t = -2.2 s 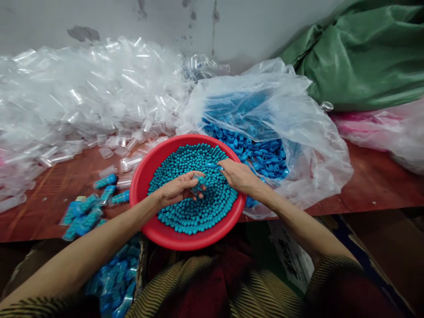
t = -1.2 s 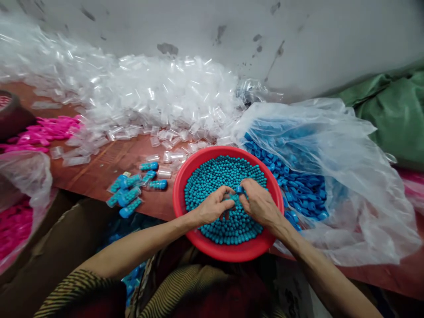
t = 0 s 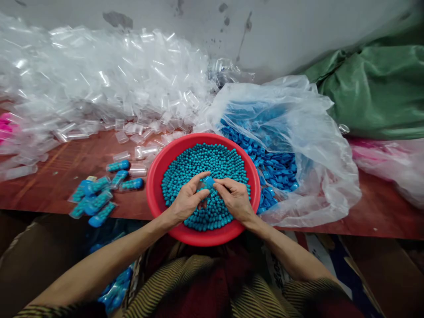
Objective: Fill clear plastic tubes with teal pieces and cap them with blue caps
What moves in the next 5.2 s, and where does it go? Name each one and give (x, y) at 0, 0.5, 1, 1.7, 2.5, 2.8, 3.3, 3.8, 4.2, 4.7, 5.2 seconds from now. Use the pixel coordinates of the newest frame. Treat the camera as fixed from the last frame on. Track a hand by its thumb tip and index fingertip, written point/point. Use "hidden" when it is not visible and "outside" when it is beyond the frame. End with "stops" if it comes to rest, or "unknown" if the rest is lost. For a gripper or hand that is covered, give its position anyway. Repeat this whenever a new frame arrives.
clear plastic tube: (205, 191) (201, 192) (195, 210) (204, 204) hidden hidden hidden hidden hidden hidden hidden
blue cap: (209, 182) (203, 183) (198, 205) (202, 193) hidden hidden hidden hidden hidden hidden hidden
bunch of filled, capped tubes: (101, 193) (101, 193) (101, 193) (101, 193) (100, 190) (98, 191) (90, 208) (70, 264) hidden hidden hidden
left hand: (212, 191)/(211, 174) (209, 187)/(207, 179) (198, 211)/(198, 194) (212, 198)/(210, 196) (114, 176)/(102, 165) (120, 172)/(117, 162) (109, 192)/(113, 180) (59, 228)/(67, 225) (157, 190)/(158, 175) unknown
right hand: (215, 185)/(209, 185) (213, 191)/(202, 184) (201, 212)/(199, 184) (193, 219)/(198, 180) (183, 199)/(176, 185) (125, 182)/(130, 186) (121, 201)/(124, 204) (67, 258)/(73, 259) (209, 159)/(208, 152) (208, 172)/(205, 156) (221, 199)/(210, 184)

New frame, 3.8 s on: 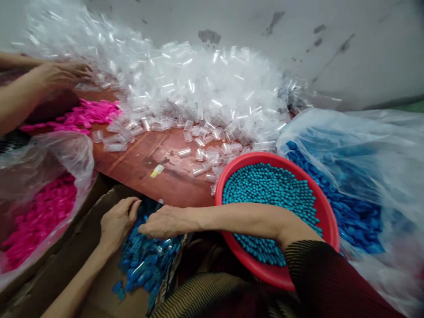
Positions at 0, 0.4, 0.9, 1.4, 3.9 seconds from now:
red basin of teal pieces: (276, 221) (266, 211) (268, 214) (270, 216) (274, 215)
left hand: (140, 202)/(142, 200) (211, 193)/(213, 179) unknown
right hand: (149, 233)/(150, 235) (286, 183)/(282, 175) (270, 193)/(268, 175) (278, 226)/(264, 204) (284, 188)/(278, 174)

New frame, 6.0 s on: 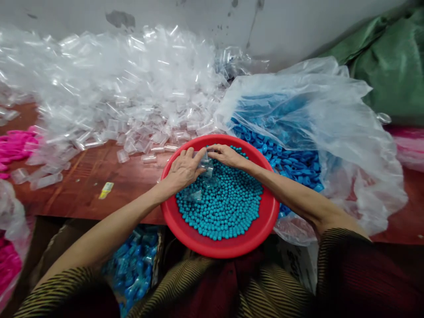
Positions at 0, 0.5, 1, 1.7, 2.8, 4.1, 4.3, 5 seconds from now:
handful of empty clear tubes: (201, 175) (203, 166) stops
clear plastic tube: hidden (227, 168) (226, 184) (223, 189) (212, 193) (230, 189) (231, 189) (226, 194)
left hand: (203, 167)/(204, 148) (212, 186)/(214, 183) (226, 190)/(219, 188) (228, 198)/(220, 189) (210, 199)/(210, 190) (242, 191)/(238, 186) (240, 191)/(237, 188) (237, 196)/(231, 193)
right hand: (206, 154)/(202, 153) (232, 164)/(231, 167) (231, 182)/(230, 179) (228, 189)/(229, 185) (227, 192)/(223, 190) (278, 157)/(278, 152) (265, 161)/(272, 149) (258, 148)/(268, 135)

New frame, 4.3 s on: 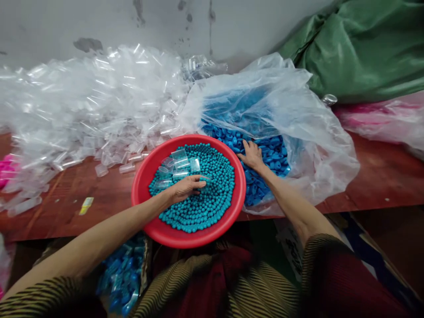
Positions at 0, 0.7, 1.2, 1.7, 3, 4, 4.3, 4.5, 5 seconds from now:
clear plastic tube: (201, 183) (198, 189) (196, 189) (196, 190) (178, 196) (174, 196) (176, 195) stops
handful of blue caps: hidden (238, 148) (246, 145) (223, 159) (200, 166) stops
blue cap: hidden hidden hidden hidden hidden (200, 191) (198, 183) (188, 177) (180, 184)
left hand: (209, 183)/(209, 181) (207, 189)/(205, 187) (205, 187)/(204, 186) (205, 187)/(203, 186) (186, 193)/(189, 192) (180, 190)/(183, 188) (180, 192)/(184, 190) (181, 192)/(184, 189) (184, 193)/(183, 191)
right hand: (238, 154)/(243, 141) (229, 142)/(237, 129) (243, 137)/(239, 135) (216, 143)/(215, 146) (200, 180)/(199, 182) (207, 198)/(204, 200) (201, 185)/(204, 187) (192, 183)/(186, 174) (190, 188)/(184, 186)

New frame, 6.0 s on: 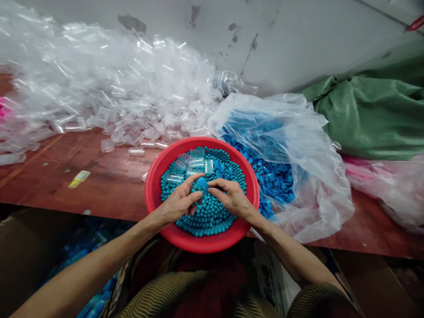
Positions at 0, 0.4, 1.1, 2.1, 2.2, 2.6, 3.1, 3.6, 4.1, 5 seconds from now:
clear plastic tube: (197, 193) (198, 195) (197, 193) (197, 197) (196, 195) (196, 195) (161, 179) (129, 164) stops
blue cap: (201, 185) (203, 187) (203, 186) (196, 186) (194, 184) (194, 185) (161, 171) (130, 158) stops
clear plastic tube: hidden hidden hidden hidden hidden hidden hidden (182, 175) (189, 187) (207, 185)
right hand: (208, 191)/(203, 189) (211, 194)/(204, 194) (216, 183)/(211, 170) (190, 212)/(196, 172) (189, 213)/(199, 170) (188, 211)/(194, 173) (206, 200)/(202, 189) (203, 191)/(203, 187) (215, 187)/(213, 185) (217, 186)/(213, 184)

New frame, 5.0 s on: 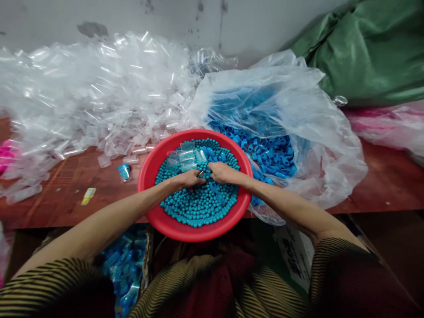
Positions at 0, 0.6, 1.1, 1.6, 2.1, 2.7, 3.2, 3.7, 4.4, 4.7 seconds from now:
clear plastic tube: (200, 178) (200, 180) (196, 183) (196, 185) (196, 185) (193, 189) stops
blue cap: hidden (205, 169) (204, 171) (201, 176) (199, 177) (196, 181) (191, 176) (194, 178) (192, 178) (190, 176)
left hand: (209, 184)/(202, 183) (208, 178)/(206, 179) (204, 180)/(203, 177) (204, 183)/(206, 173) (204, 182)/(204, 172) (201, 184)/(201, 177) (198, 184)/(196, 167) (201, 185)/(199, 168) (200, 183)/(199, 173) (195, 181)/(193, 169)
right hand: (211, 175)/(208, 174) (207, 172)/(202, 171) (206, 178)/(200, 168) (209, 178)/(202, 177) (206, 180)/(201, 177) (205, 179)/(203, 165) (187, 205)/(190, 165) (190, 209)/(189, 167) (184, 202)/(188, 167) (186, 202)/(189, 164)

